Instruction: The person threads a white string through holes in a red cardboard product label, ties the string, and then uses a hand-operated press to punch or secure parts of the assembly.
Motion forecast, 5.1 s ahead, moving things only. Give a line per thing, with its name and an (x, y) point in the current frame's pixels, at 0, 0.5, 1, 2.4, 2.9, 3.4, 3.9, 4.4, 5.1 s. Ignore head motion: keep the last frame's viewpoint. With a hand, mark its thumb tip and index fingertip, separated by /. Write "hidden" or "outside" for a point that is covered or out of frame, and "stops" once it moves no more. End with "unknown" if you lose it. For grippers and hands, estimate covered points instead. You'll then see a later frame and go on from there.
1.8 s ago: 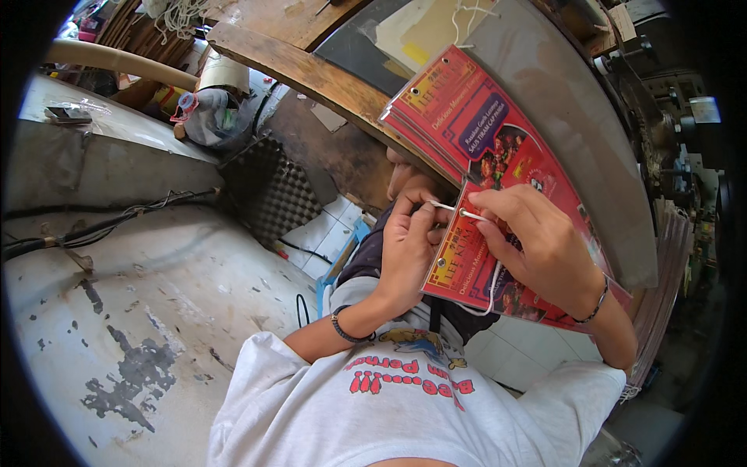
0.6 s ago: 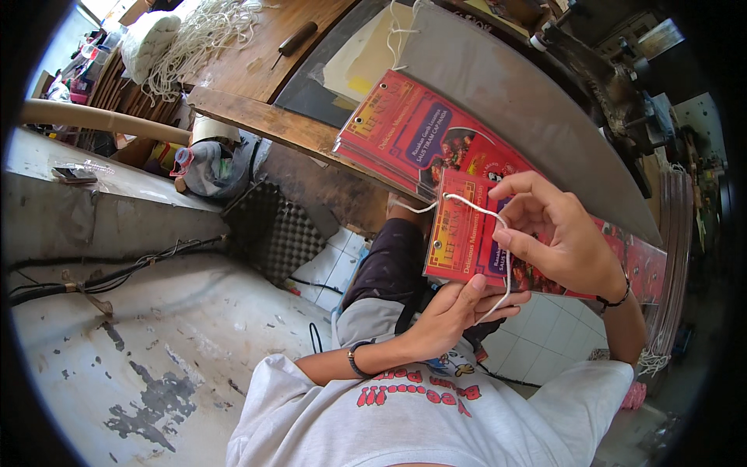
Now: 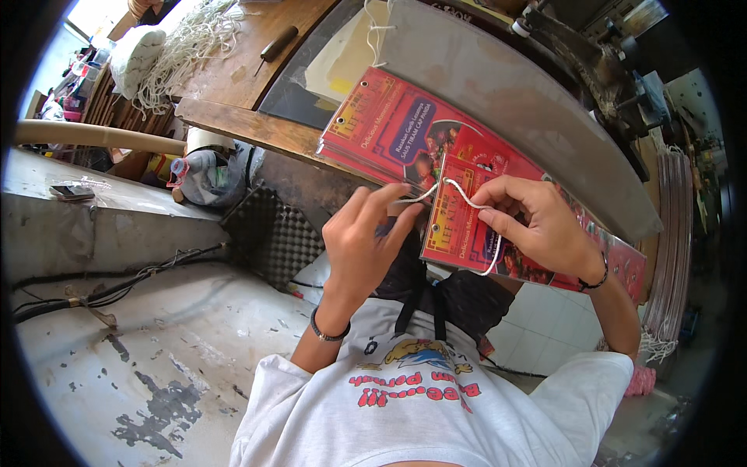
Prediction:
long red cardboard label: (537, 241) (529, 239) (529, 236) (528, 220) (541, 218) (533, 232) (529, 244) (570, 240) (596, 243)
white string: (465, 196) (437, 196) (367, 190) (431, 182) (430, 180) (431, 181) (430, 180) (487, 191) (507, 190)
awl with wooden handle: (277, 46) (277, 46) (277, 46) (277, 46) (277, 46) (277, 46) (275, 47) (499, 142) (566, 143)
left hand: (405, 209)/(401, 185) (353, 216)/(350, 215) (220, 204)/(225, 205) (423, 250)/(417, 223) (423, 246)/(422, 213) (399, 230)/(397, 227) (407, 248)/(410, 244) (482, 259)/(474, 244) (473, 256)/(489, 224)
right hand: (489, 215)/(482, 204) (481, 223)/(474, 210) (485, 221)/(470, 206) (461, 229)/(451, 215) (448, 236)/(446, 222) (353, 79)/(329, 59) (289, 47)/(286, 37) (502, 199)/(499, 111) (555, 153)/(547, 140)

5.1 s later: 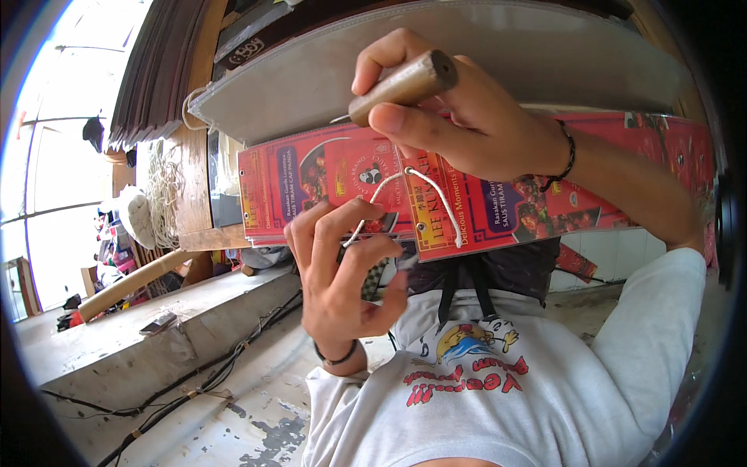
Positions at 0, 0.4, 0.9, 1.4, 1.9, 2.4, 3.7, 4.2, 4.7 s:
long red cardboard label: (554, 198) (577, 198) (553, 177) (520, 171) (492, 178) (503, 177) (538, 209) (533, 201) (517, 211)
white string: (414, 173) (434, 157) (413, 194) (426, 214) (420, 188) hidden (429, 214) (411, 207) (396, 227)
awl with wooden handle: (399, 89) (403, 72) (408, 61) (537, 262) (496, 230) (497, 285) (488, 295) (466, 272) (487, 280)
left hand: (411, 267)/(395, 237) (404, 228)/(438, 200) (397, 223)/(422, 219) (412, 209)/(423, 197) (388, 228)/(408, 214) (393, 239)/(391, 232) (455, 282)/(454, 254) (445, 275)/(436, 238) (414, 267)/(393, 257)
right hand: (378, 128)/(375, 108) (378, 95)/(363, 75) (399, 74)/(374, 50) (502, 292)/(503, 250) (468, 267)/(459, 224) (461, 321)/(456, 296) (481, 308)/(484, 314) (461, 291)/(450, 286) (447, 273)/(446, 270)

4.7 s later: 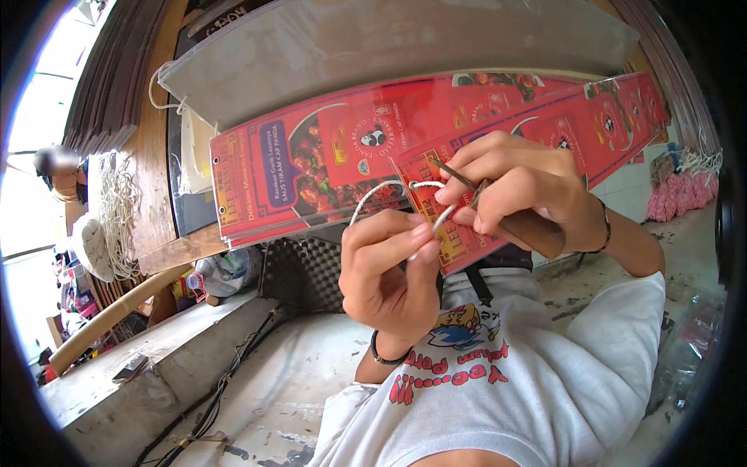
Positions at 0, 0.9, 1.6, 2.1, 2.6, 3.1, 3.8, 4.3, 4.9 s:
white string: (414, 186) (415, 175) stops
awl with wooden handle: (519, 222) (530, 212) (541, 229) (521, 222) (512, 222) (519, 221) (511, 224) stops
left hand: (435, 230)/(420, 216) (423, 241)/(427, 225) (425, 244)/(434, 217) (423, 246)/(433, 218) (424, 243)/(431, 218) (425, 242)/(428, 220) (427, 235)/(429, 222) (423, 249)/(433, 221) (441, 247)/(428, 222)
right hand: (476, 226)/(480, 217) (530, 236)/(530, 233) (528, 272)/(531, 237) (488, 245)/(487, 233) (478, 239)/(485, 215) (486, 243)/(490, 233) (481, 241)/(488, 229) (481, 245)/(487, 236) (479, 246)/(483, 234)

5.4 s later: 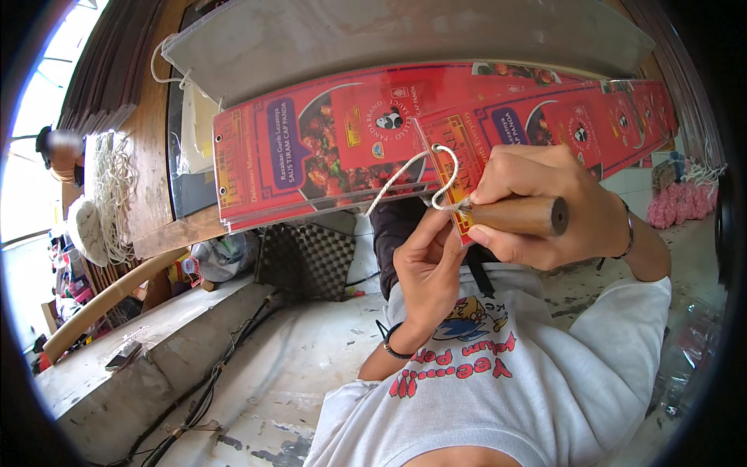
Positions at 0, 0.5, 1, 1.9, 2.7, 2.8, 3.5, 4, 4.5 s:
awl with wooden handle: (516, 215) (504, 186) (527, 184) (534, 181) (532, 184) (533, 183) (522, 194) (520, 192) (510, 188)
left hand: (462, 234)/(452, 198) (453, 214)/(453, 189) (455, 220)/(434, 212) (460, 209)/(457, 192) (458, 211)/(456, 195) (459, 210)/(457, 194) (453, 226)/(449, 193) (452, 216)/(473, 191) (449, 204)/(462, 184)
right hand: (482, 237)/(495, 220) (471, 233)/(478, 199) (496, 216)/(497, 207) (503, 203)/(504, 198) (502, 206)/(501, 200) (504, 207)/(503, 201) (489, 217)/(490, 199) (481, 220)/(484, 192) (479, 230)/(472, 191)

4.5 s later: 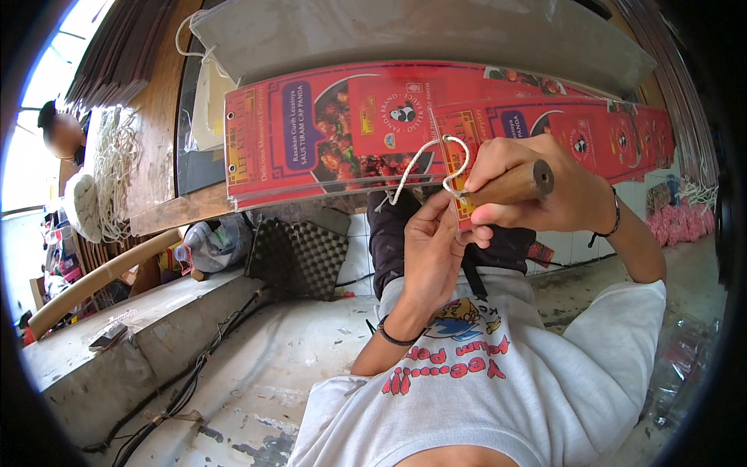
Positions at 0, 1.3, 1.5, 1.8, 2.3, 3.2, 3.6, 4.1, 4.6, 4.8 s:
white string: (446, 139) (443, 138) (444, 138) (444, 138) (444, 136) (440, 141) (440, 145) (437, 153) (429, 159) (430, 165)
awl with wooden handle: (511, 186) (526, 162) (523, 168) (516, 187) (532, 130) (527, 127) (528, 131) (532, 132) (528, 127) (526, 131)
left hand: (451, 202)/(463, 184) (438, 201)/(459, 185) (440, 204)/(462, 188) (440, 198)/(463, 186) (441, 190)/(460, 187) (425, 199)/(464, 188) (421, 191)/(437, 188) (403, 205)/(410, 202) (356, 207)/(363, 206) (355, 215)/(364, 213)
right hand: (480, 224)/(475, 186) (509, 190)/(500, 183) (499, 203)/(495, 189) (485, 227)/(485, 185) (540, 131)/(498, 125) (528, 135)/(491, 130) (528, 144)/(492, 134) (532, 146)/(503, 143) (522, 142)/(507, 148) (519, 148)/(501, 157)

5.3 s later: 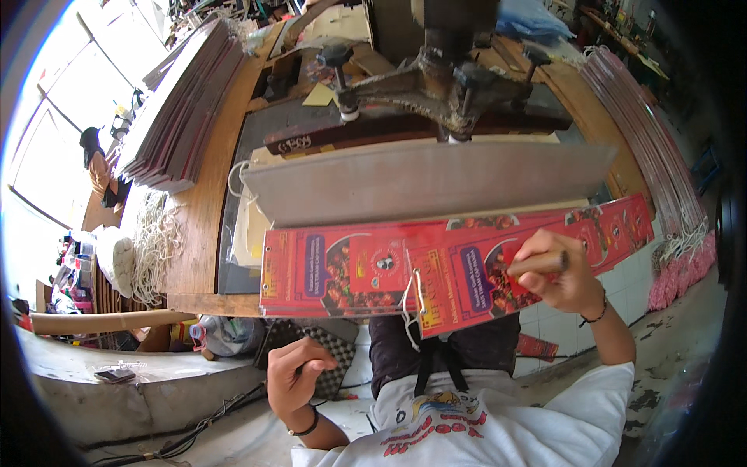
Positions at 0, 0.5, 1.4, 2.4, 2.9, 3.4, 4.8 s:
awl with wooden handle: (538, 265) (642, 60) (566, 7) (587, 25) (598, 35) outside (551, 10)
left hand: (330, 359)/(328, 360) (214, 117)/(213, 140) (259, 129)/(256, 141) (255, 134)/(255, 146) (254, 138)/(251, 131) (252, 142)/(249, 135) (258, 125)/(252, 137)
right hand: (521, 292)/(523, 264) (616, 49)/(596, 33) (548, 36)/(535, 13) (583, 64)/(569, 66) (583, 48)/(574, 41) (568, 35)/(548, 31) (579, 31)/(549, 14)

